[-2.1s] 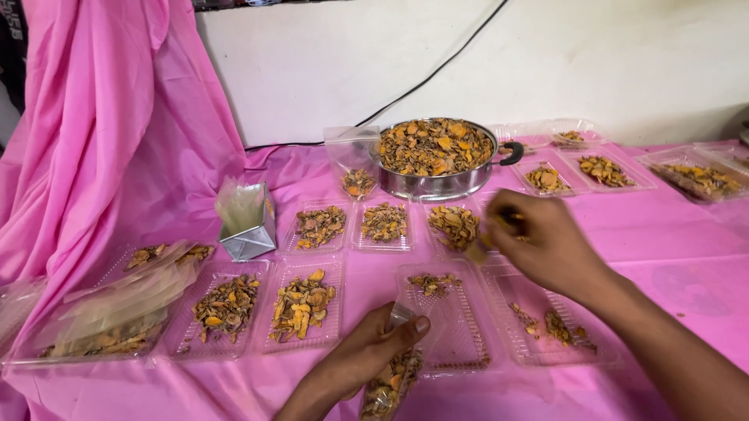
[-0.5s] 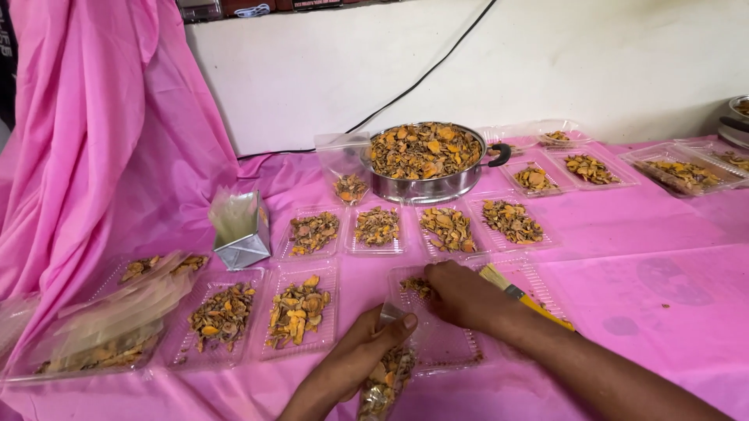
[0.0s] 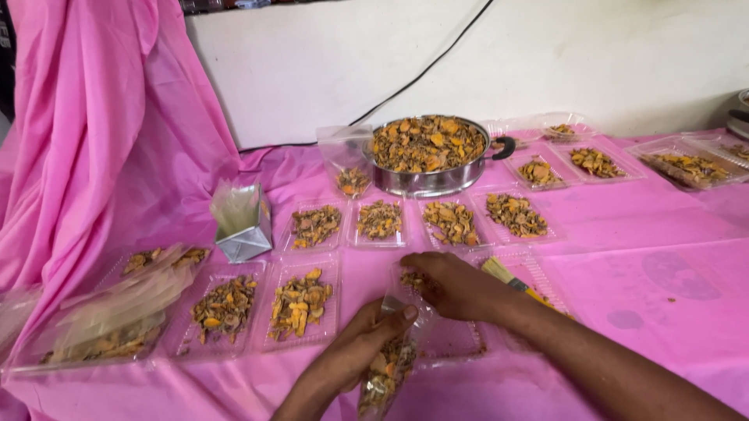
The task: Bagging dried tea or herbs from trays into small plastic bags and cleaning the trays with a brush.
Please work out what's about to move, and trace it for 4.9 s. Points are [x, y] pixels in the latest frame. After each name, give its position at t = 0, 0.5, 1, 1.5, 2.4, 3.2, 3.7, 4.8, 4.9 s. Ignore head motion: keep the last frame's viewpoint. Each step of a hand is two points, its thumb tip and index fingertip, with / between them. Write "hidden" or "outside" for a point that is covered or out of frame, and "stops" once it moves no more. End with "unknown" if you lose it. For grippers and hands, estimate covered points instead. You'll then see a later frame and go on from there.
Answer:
small clear plastic bag of dried herbs: [390, 360] [390, 357] [389, 361] [393, 358] [395, 357] [391, 345] [394, 321] [378, 320] [379, 321]
left hand: [412, 311]/[408, 318] [415, 308]/[415, 317] [413, 312]/[422, 312] [411, 307]/[407, 311] [421, 307]/[428, 318] [406, 296]/[409, 298] [427, 270]/[398, 259] [405, 274]/[372, 253] [405, 273]/[371, 247]
right hand: [421, 290]/[400, 262] [420, 299]/[412, 299] [416, 302]/[411, 305] [410, 288]/[412, 294] [415, 298]/[410, 283] [409, 286]/[409, 289] [403, 224]/[402, 228] [431, 290]/[408, 284] [432, 293]/[411, 288]

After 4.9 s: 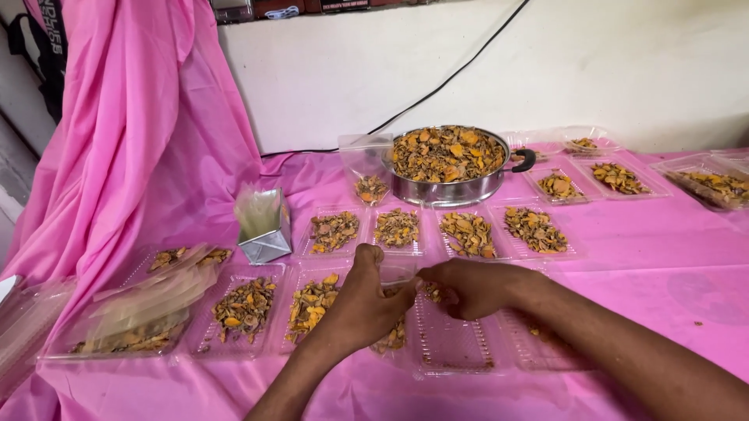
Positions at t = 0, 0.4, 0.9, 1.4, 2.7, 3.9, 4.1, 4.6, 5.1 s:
small clear plastic bag of dried herbs: [393, 327] [393, 325] [403, 302] [410, 295] [403, 291] [396, 298] stops
left hand: [420, 282]/[387, 255] [421, 285]/[383, 255] [429, 293]/[394, 260] [434, 292]/[404, 253] [427, 287]/[391, 249] [422, 295]/[385, 259] stops
right hand: [445, 303]/[425, 297] [437, 296]/[439, 303] [439, 294]/[436, 302] [422, 252]/[408, 250] [422, 231]/[422, 236] [434, 283]/[425, 287] [440, 292]/[428, 292] [451, 292]/[444, 293] [452, 297]/[441, 296]

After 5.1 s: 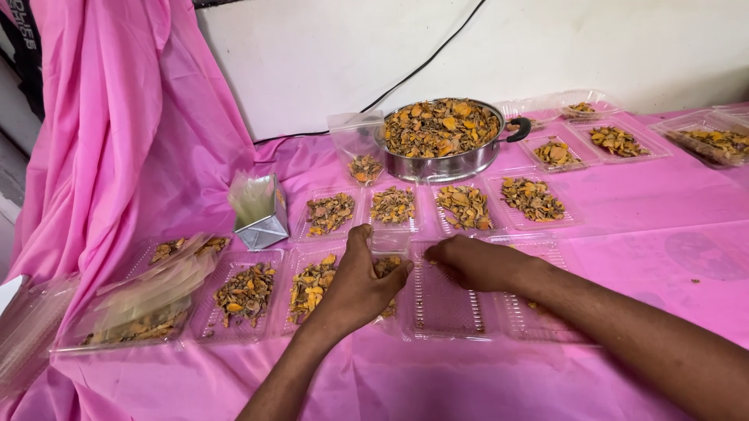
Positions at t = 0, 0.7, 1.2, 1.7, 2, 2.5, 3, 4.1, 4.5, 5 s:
small clear plastic bag of dried herbs: [387, 272] [395, 273] [405, 268] [394, 267] [403, 273] [402, 267] [417, 292] outside outside outside
left hand: [413, 269]/[377, 235] [412, 266]/[376, 232] [426, 275]/[391, 237] [419, 273]/[381, 237] [425, 271]/[385, 234] [423, 269]/[382, 232] [439, 301]/[397, 241] [478, 400]/[474, 404] outside outside
right hand: [446, 270]/[436, 271] [440, 264]/[434, 265] [422, 219]/[412, 215] [443, 260]/[430, 252] [441, 273]/[436, 273] [419, 217]/[410, 212] [440, 268]/[427, 264] [518, 418]/[531, 380] outside outside

